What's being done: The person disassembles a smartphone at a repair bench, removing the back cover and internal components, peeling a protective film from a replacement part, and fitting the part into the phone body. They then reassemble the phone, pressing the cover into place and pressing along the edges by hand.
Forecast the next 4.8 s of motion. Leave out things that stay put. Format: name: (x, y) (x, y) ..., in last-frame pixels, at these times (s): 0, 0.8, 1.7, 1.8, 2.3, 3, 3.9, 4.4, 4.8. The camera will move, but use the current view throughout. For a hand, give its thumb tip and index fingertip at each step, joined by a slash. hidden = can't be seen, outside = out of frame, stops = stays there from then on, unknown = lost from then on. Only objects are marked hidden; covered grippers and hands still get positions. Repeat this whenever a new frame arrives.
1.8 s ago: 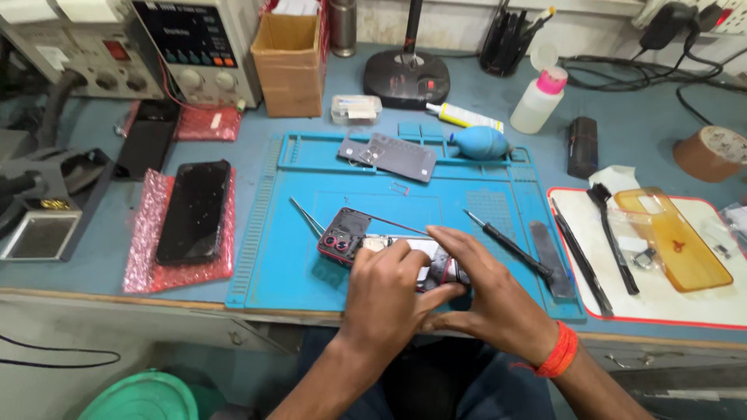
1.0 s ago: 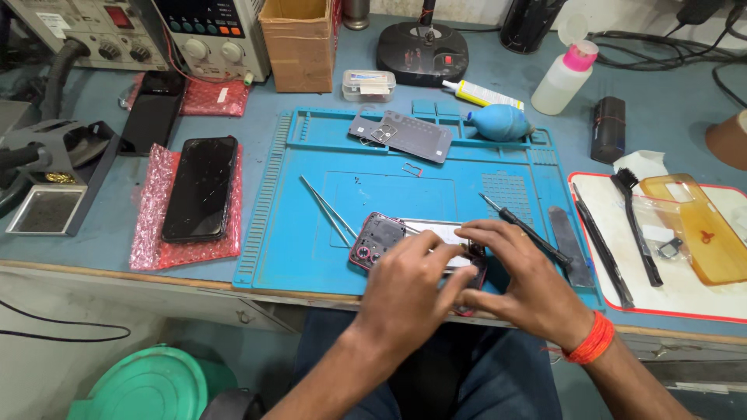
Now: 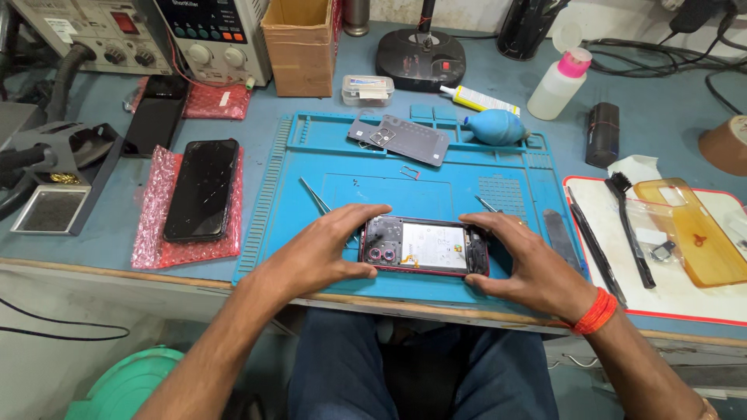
opened smartphone with red frame: (424, 246) (416, 243) (404, 247) (403, 247) (401, 248) (400, 247) (401, 247) (401, 247) (408, 248)
left hand: (374, 279)/(388, 209) (364, 282)/(374, 231) (369, 290)/(392, 256) (365, 289)/(388, 256) (365, 290)/(390, 260) (370, 287)/(391, 258) (368, 289)/(391, 258) (368, 286)/(385, 265) (364, 283)/(391, 260)
right hand: (470, 283)/(463, 218) (405, 268)/(402, 249) (409, 261)/(405, 257) (408, 260)/(404, 257) (409, 260)/(404, 256) (409, 261)/(407, 259) (407, 262)/(407, 260) (407, 263)/(408, 262) (417, 246)/(412, 232)

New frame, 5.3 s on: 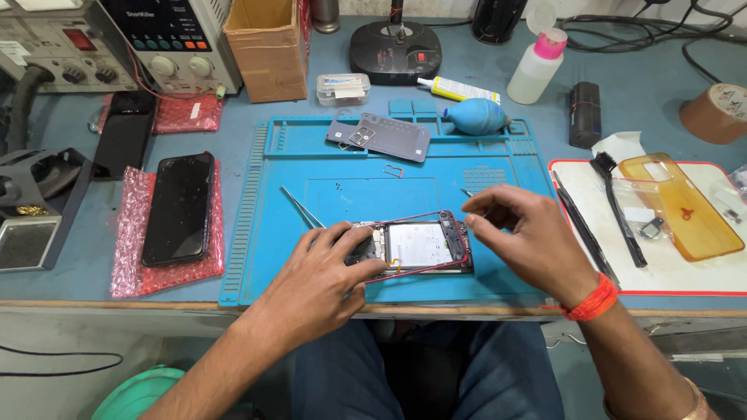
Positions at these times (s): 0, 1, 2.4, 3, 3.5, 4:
opened smartphone with red frame: (409, 246) (406, 245) (388, 243) (411, 244) stops
left hand: (360, 292)/(380, 264) (355, 283)/(375, 212) (360, 280)/(374, 200) (362, 278)/(376, 203) (366, 276)/(379, 218) (375, 289)/(377, 253)
right hand: (469, 221)/(468, 211) (466, 283)/(457, 198) (371, 279)/(391, 237) (435, 278)/(420, 197) (456, 284)/(454, 198) (458, 276)/(454, 215)

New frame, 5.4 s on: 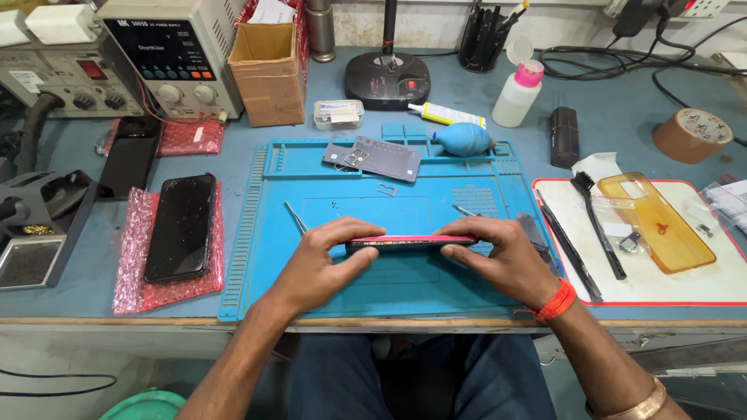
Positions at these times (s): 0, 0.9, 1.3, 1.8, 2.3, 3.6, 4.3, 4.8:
opened smartphone with red frame: (411, 243) (416, 266) (420, 267) (408, 254) (403, 250) (418, 241) (413, 238) (409, 238)
left hand: (376, 254)/(382, 233) (378, 285)/(393, 275) (380, 285)/(388, 278) (381, 264)/(389, 252) (382, 257)/(377, 242) (412, 215)/(389, 190) (418, 223)/(399, 196) (412, 218)/(391, 200)
right hand: (445, 252)/(439, 234) (437, 278)/(428, 256) (436, 279)/(429, 257) (432, 266)/(428, 248) (430, 254)/(428, 238) (432, 254)/(426, 244) (423, 257)/(426, 236) (419, 249)/(423, 232)

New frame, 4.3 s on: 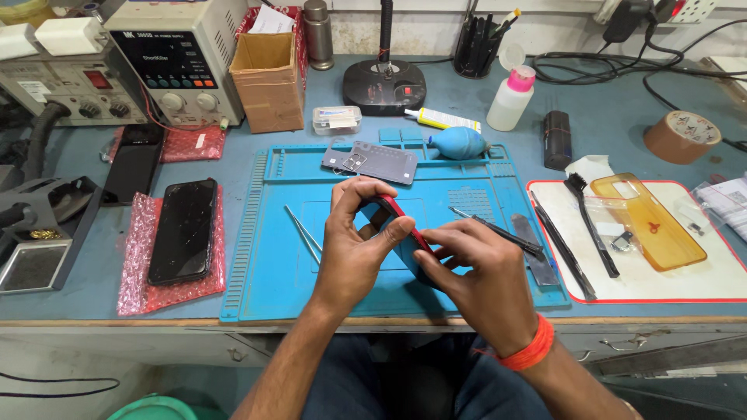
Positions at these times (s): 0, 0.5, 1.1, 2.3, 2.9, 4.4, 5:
opened smartphone with red frame: (409, 238) (405, 238) (408, 239) (411, 243) (411, 233) (368, 263) (414, 256)
left hand: (414, 223)/(394, 197) (407, 218)/(387, 200) (416, 222)/(397, 203) (400, 256)/(400, 227) (398, 248)/(398, 223) (355, 269)/(348, 249) (387, 269)/(388, 238)
right hand: (419, 257)/(422, 235) (415, 248)/(419, 231) (420, 254)/(423, 235) (438, 251)/(432, 221) (460, 231)/(459, 206) (391, 268)/(386, 253) (435, 275)/(438, 223)

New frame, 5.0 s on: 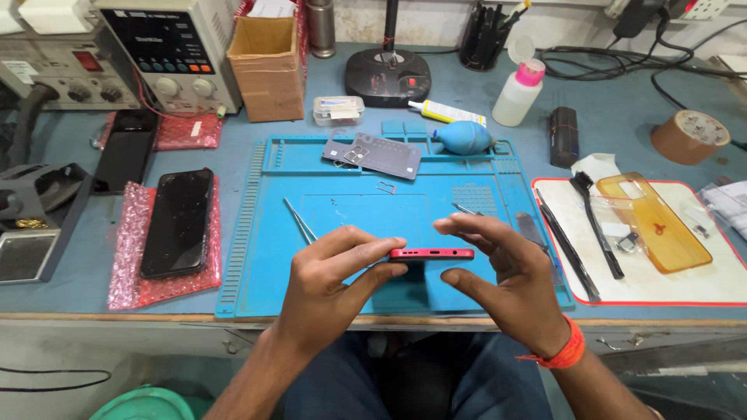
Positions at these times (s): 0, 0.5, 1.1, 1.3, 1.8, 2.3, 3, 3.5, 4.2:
opened smartphone with red frame: (430, 258) (423, 266) (428, 244) (417, 253) (392, 261) (390, 264) (385, 263) (390, 274) (412, 271)
left hand: (399, 271)/(402, 238) (406, 279)/(410, 246) (391, 273)/(384, 242) (380, 272)/(375, 244) (377, 277)/(377, 249) (376, 271)/(378, 250) (364, 276)/(362, 248) (359, 287)/(359, 265) (370, 281)/(357, 235)
right hand: (449, 278)/(455, 223) (432, 269)/(429, 245) (498, 239)/(498, 222) (471, 254)/(472, 238) (416, 267)/(409, 247) (412, 270)/(404, 251) (418, 272)/(410, 246) (426, 282)/(421, 262) (442, 289)/(435, 278)

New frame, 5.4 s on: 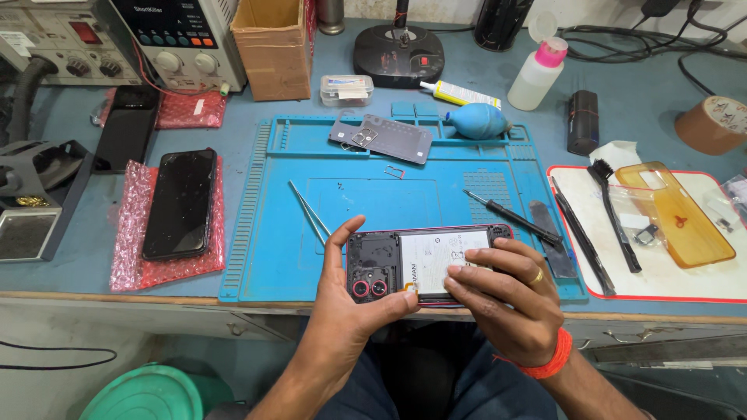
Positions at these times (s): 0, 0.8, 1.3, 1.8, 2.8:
opened smartphone with red frame: (428, 265) (426, 262) (423, 262) (419, 241) (433, 215)
left hand: (412, 299)/(364, 220) (418, 302)/(359, 218) (417, 302)/(356, 216) (377, 232)/(366, 208) (459, 250)/(435, 144)
right hand: (458, 288)/(448, 279) (439, 305)/(429, 287) (436, 304)/(436, 287) (450, 263)/(449, 243) (456, 214)/(448, 186)

